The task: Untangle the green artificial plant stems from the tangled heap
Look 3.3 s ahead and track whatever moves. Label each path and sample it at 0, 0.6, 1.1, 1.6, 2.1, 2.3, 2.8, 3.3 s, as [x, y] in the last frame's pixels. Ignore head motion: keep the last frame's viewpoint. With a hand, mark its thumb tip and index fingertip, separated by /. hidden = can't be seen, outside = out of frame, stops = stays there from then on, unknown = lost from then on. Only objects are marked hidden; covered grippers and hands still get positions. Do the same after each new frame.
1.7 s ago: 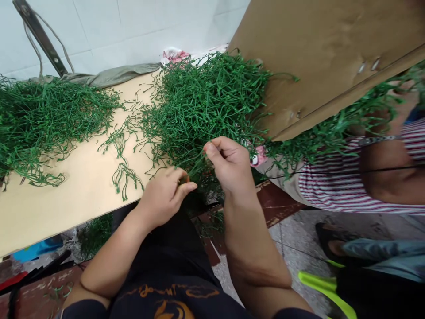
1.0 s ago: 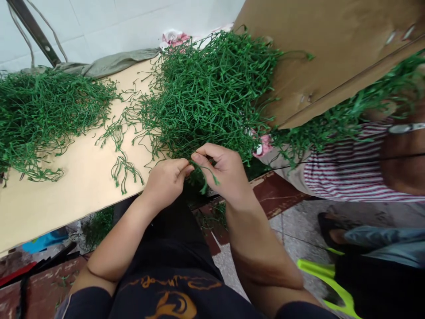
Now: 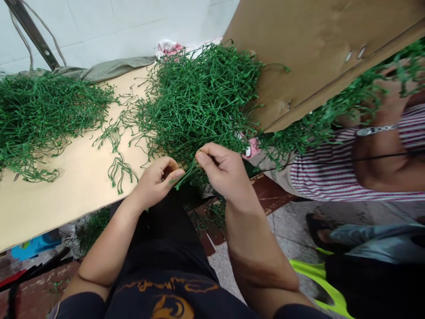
green artificial plant stem: [187, 174] [195, 170] [198, 168] [201, 165] [193, 162] [191, 160] [208, 169] hidden
left hand: [186, 172]/[177, 177] [193, 187]/[184, 196] [193, 219]/[187, 231] [193, 192]/[185, 198] [198, 175]/[191, 157] [192, 165]/[193, 166] [209, 192]/[214, 201] [211, 200]/[210, 187]
right hand: [197, 152]/[203, 165] [195, 154]/[198, 165] [208, 133]/[204, 143] [217, 139]/[221, 149] [199, 150]/[202, 159] [196, 153]/[199, 162] [217, 140]/[219, 153] [248, 135]/[245, 149]

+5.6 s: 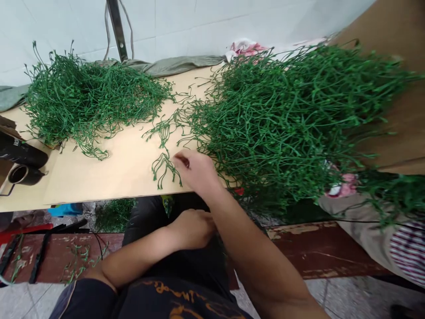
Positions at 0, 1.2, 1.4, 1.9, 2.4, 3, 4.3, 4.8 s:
small tangle of green stems: [165, 169] [191, 155] [183, 155] [190, 159] [205, 149] [200, 154] [188, 153] [189, 152]
left hand: [214, 230]/[220, 230] [218, 216]/[207, 226] [231, 239]/[223, 228] [189, 164]/[179, 148] [210, 202]/[212, 214] [216, 181]/[210, 184] [183, 155]/[190, 157] [189, 154]/[196, 160]
right hand: [171, 161]/[171, 164] [195, 135]/[198, 138] [185, 140]/[189, 141] [190, 144]/[195, 145] [208, 131]/[212, 133] [195, 136]/[201, 137] [189, 132]/[195, 135] [190, 136]/[195, 136]

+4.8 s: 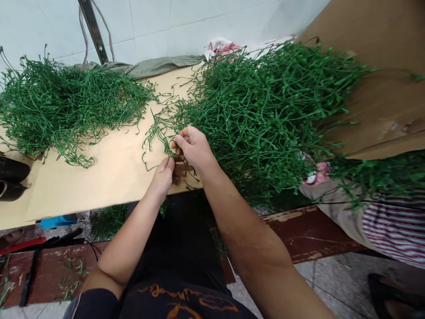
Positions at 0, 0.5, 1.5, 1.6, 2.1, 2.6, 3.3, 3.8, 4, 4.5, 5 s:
small tangle of green stems: [174, 154] [190, 144] hidden hidden hidden hidden hidden hidden hidden hidden hidden
green artificial plant sprig: hidden hidden hidden hidden [176, 148] [178, 148] [180, 154] [188, 138] [184, 133] [199, 123] [208, 121]
left hand: [174, 156]/[182, 161] [209, 200]/[202, 215] [175, 157]/[162, 141] [173, 157]/[163, 142] [169, 162]/[174, 158] [162, 141]/[171, 149] [174, 151]/[175, 152] [181, 156]/[178, 169] [178, 153]/[176, 168] [165, 152]/[169, 159] [228, 204]/[223, 200]
right hand: [174, 138]/[179, 138] [194, 117]/[199, 123] [204, 158]/[205, 162] [198, 159]/[197, 160] [170, 150]/[176, 149] [183, 138]/[183, 141] [174, 147]/[177, 148] [188, 131]/[192, 140] [180, 121]/[188, 131] [194, 103]/[204, 117] [203, 104]/[209, 113]

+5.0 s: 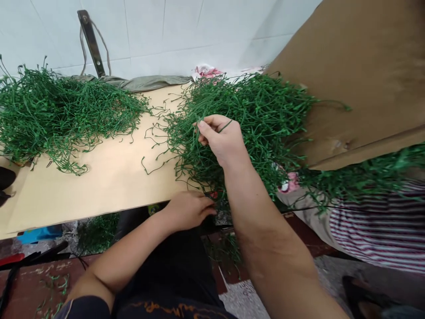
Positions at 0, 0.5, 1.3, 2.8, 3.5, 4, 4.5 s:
green artificial plant sprig: [197, 135] [196, 142] [186, 145] [200, 139] [209, 121] [205, 136] [190, 145]
left hand: [217, 212]/[212, 207] [182, 157]/[177, 148] [174, 167]/[177, 173] [199, 164]/[197, 181] [219, 196]/[210, 208] [197, 157]/[187, 154] [198, 167]/[191, 186]
right hand: [193, 120]/[198, 128] [194, 132]/[197, 140] [180, 137]/[184, 144] [193, 131]/[198, 140] [203, 106]/[208, 121] [199, 124]/[204, 134] [194, 129]/[196, 137]

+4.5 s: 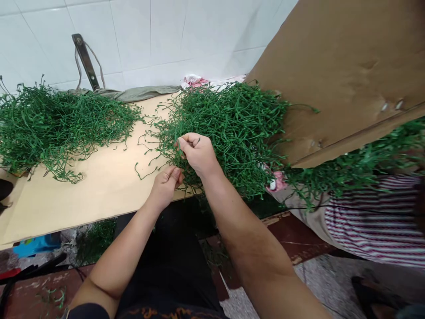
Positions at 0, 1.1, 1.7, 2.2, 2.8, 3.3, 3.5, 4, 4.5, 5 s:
green artificial plant sprig: [179, 151] [167, 162] [163, 166] [163, 163] [163, 167] [162, 165] [163, 164] [162, 160] [171, 150] [181, 137]
left hand: [184, 170]/[180, 189] [173, 154]/[169, 151] [159, 165]/[159, 174] [156, 161]/[156, 165] [161, 159]/[158, 145] [156, 160]/[155, 166] [157, 160]/[156, 165] [154, 170]/[150, 181] [154, 181]/[150, 200] [211, 219]/[208, 216]
right hand: [181, 136]/[183, 143] [160, 154]/[167, 161] [158, 155]/[163, 161] [166, 155]/[168, 163] [163, 160]/[168, 166] [160, 160]/[168, 170] [161, 164]/[171, 169] [164, 153]/[167, 155] unknown

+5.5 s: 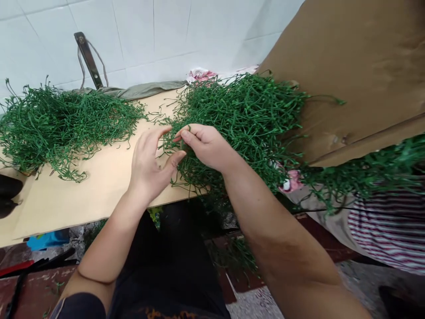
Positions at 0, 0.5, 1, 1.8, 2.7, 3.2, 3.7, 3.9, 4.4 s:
green artificial plant sprig: [179, 138] [163, 152] [157, 159] [190, 136] [170, 151] [187, 145] [193, 139] [209, 116] outside
left hand: [182, 151]/[174, 136] [152, 152]/[155, 159] [156, 164]/[153, 178] [180, 209]/[177, 222] [161, 163]/[162, 173] [149, 165]/[151, 176] [158, 164]/[163, 165] [166, 165]/[172, 166] [179, 172]/[181, 163]
right hand: [178, 130]/[177, 142] [162, 146]/[164, 149] [149, 156]/[163, 159] [176, 112]/[181, 125] [159, 140]/[165, 149] [177, 113]/[182, 126] [193, 101]/[191, 116] [224, 76]/[220, 87] unknown

